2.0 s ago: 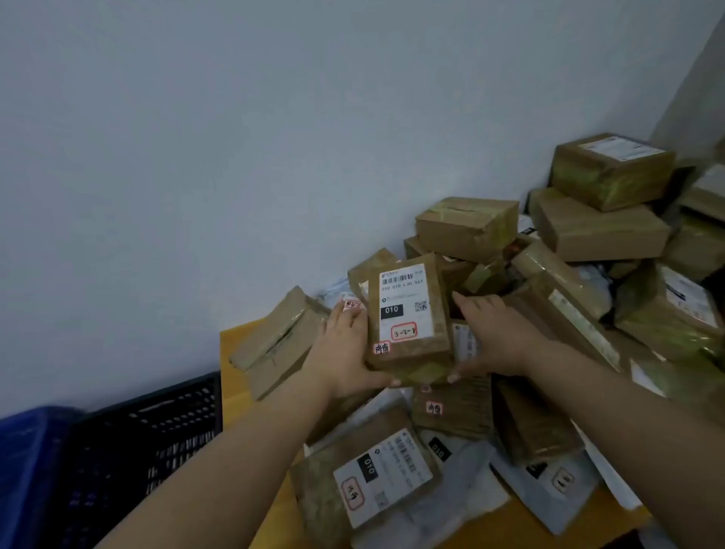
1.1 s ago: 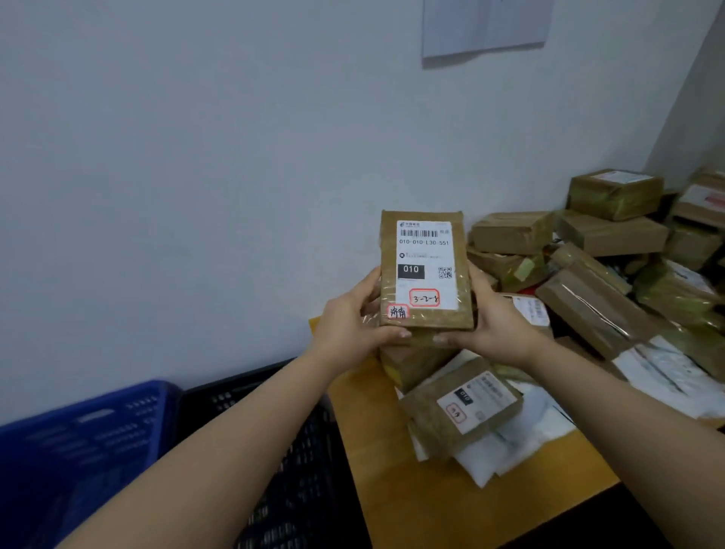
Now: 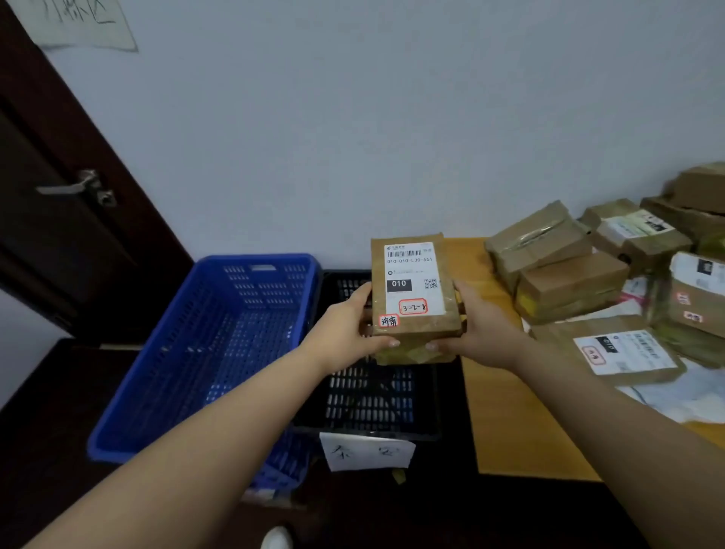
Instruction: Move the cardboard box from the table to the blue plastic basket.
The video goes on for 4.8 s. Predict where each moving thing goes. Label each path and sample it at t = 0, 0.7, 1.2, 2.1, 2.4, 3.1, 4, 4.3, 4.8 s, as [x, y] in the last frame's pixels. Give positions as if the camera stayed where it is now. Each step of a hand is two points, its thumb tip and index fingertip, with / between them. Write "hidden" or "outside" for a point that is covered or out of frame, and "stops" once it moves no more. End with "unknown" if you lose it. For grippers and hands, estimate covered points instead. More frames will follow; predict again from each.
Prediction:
small cardboard box with 010 label: [415, 294] [212, 288] [226, 310] [239, 317] [241, 310] stops
left hand: [397, 343]/[389, 284] [187, 318]/[199, 292] [213, 334]/[213, 311] [228, 341]/[222, 331] [224, 343]/[217, 334] [211, 297]/[215, 283] [377, 220]/[401, 174] [569, 301]/[600, 238] [698, 369]/outside
right hand: [428, 351]/[435, 280] [208, 324]/[232, 280] [231, 338]/[249, 314] [238, 345]/[255, 320] [241, 344]/[258, 319] [230, 300]/[244, 282] [397, 227]/[448, 207] [669, 342]/outside outside

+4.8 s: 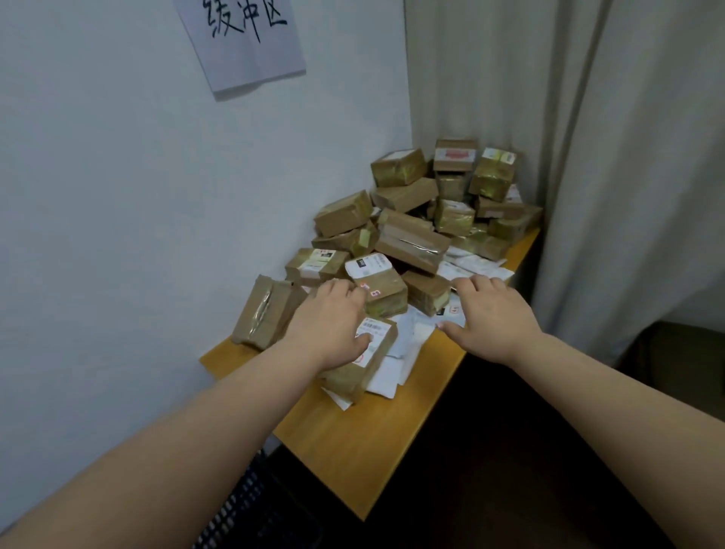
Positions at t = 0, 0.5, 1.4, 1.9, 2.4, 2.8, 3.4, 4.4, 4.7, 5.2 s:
cardboard box with yellow-green label: [411, 242] [411, 242] [420, 234] [418, 224] [385, 208] [316, 223] [240, 272] [133, 489] [154, 515] [191, 535]
left hand: [374, 329]/[366, 282] [403, 268]/[399, 243] [421, 231]/[388, 205] [421, 212]/[385, 210] [365, 193]/[335, 182] [284, 201]/[252, 212] [212, 276]/[205, 294] [81, 533]/[75, 530] outside/[120, 547] outside
right hand: [434, 318]/[451, 282] [455, 243]/[470, 226] [453, 246]/[452, 233] [450, 241]/[443, 227] [435, 195]/[435, 200] [351, 211]/[342, 221] [268, 254]/[271, 263] [141, 482]/[165, 463] [154, 521]/[182, 489] [192, 542]/[213, 513]

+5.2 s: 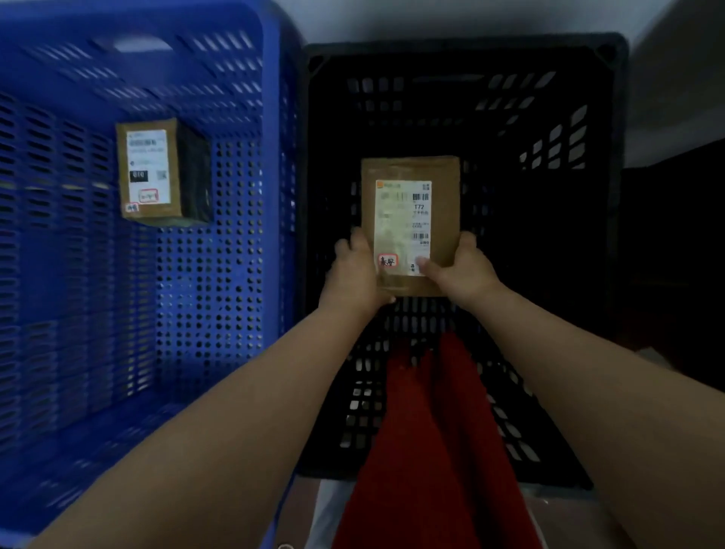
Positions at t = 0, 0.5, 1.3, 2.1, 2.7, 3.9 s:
cardboard box with yellow-green label: [410, 226] [390, 198] [388, 216] stops
left hand: [395, 298]/[364, 232] [376, 252]/[340, 200] [374, 264]/[365, 229] outside unknown
right hand: [417, 256]/[451, 235] [396, 230]/[432, 198] [413, 241]/[423, 205] outside unknown

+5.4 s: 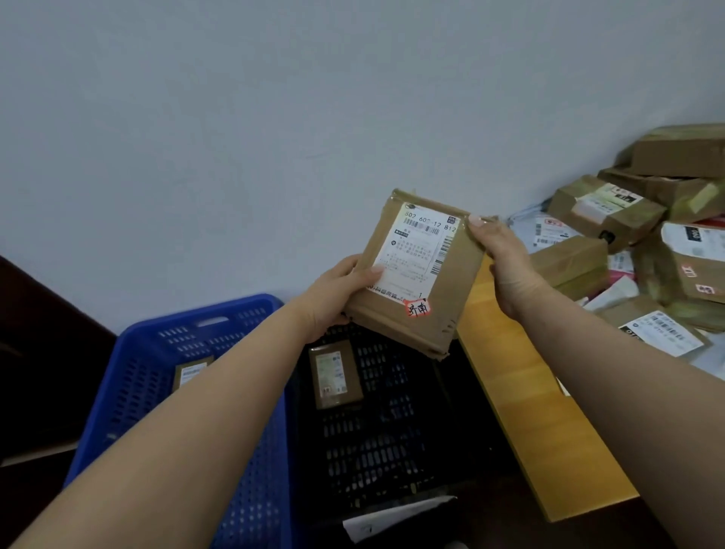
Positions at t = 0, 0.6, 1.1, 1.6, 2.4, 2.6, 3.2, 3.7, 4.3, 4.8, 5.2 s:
worn cardboard box with 602 label: [418, 272] [406, 244] [314, 291] [184, 395] [235, 391] [236, 382] stops
left hand: [381, 267]/[380, 262] [380, 253]/[362, 264] [276, 301]/[269, 305] [146, 410]/[159, 404] [212, 424]/[212, 409] [216, 416]/[209, 399] [205, 426]/[202, 402] [196, 412]/[197, 397] [158, 350]/[170, 323] [348, 314]/[364, 268] [686, 330]/[697, 280]
right hand: [470, 217]/[462, 222] [433, 254]/[426, 242] [330, 289]/[343, 285] [179, 400]/[205, 383] [231, 405]/[250, 385] [235, 396]/[251, 376] [239, 401]/[252, 382] [236, 402]/[242, 378] [208, 348]/[219, 313] [402, 333]/[420, 287] outside

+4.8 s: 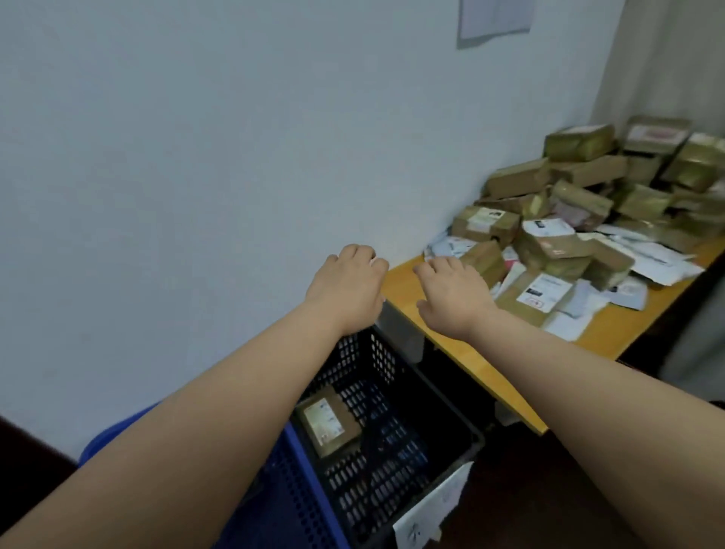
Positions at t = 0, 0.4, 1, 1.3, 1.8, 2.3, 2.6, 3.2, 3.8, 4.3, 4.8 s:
cardboard box with 060 label and two red stickers: [554, 246] [554, 246] [554, 246] [554, 246] [554, 246] [563, 230] [563, 215] [477, 258] [385, 325] [362, 348] [300, 394]
left hand: [384, 288]/[382, 260] [556, 245]/[551, 223] [555, 239]/[551, 227] [556, 243]/[552, 232] [561, 254]/[537, 246] [578, 250]/[552, 222] [580, 238]/[547, 212] [502, 284]/[466, 255] [408, 362]/[366, 327] [377, 363]/[347, 348] [309, 411]/[285, 402]
right hand: [417, 296]/[417, 267] [613, 251]/[605, 228] [617, 256]/[617, 242] [612, 260]/[610, 248] [589, 239]/[591, 242] [593, 227]/[578, 233] [590, 216]/[578, 219] [498, 257]/[500, 264] [404, 312]/[412, 320] [371, 336]/[383, 341] [309, 380]/[323, 383]

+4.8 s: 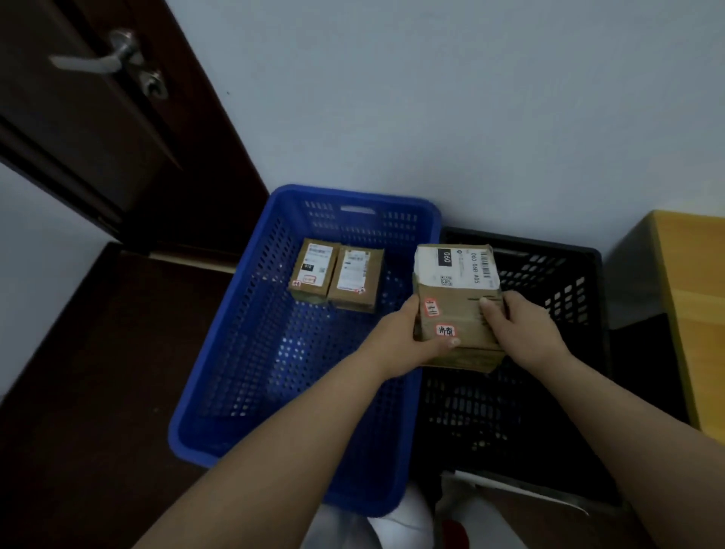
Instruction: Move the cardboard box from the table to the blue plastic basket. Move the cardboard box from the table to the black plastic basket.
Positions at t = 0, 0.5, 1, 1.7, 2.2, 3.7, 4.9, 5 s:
cardboard box with 060 label and two red stickers: [459, 303] [311, 338] [340, 332] [383, 280] [381, 276] [380, 283] hidden hidden
left hand: [458, 340]/[437, 300] [291, 343]/[288, 332] [325, 350]/[320, 335] [337, 310]/[342, 284] [336, 312]/[340, 285] [343, 298]/[347, 284] outside outside
right hand: [480, 298]/[491, 310] [312, 337]/[336, 340] [333, 345]/[361, 333] [374, 290]/[405, 280] [353, 297]/[379, 261] [372, 307]/[384, 292] outside outside

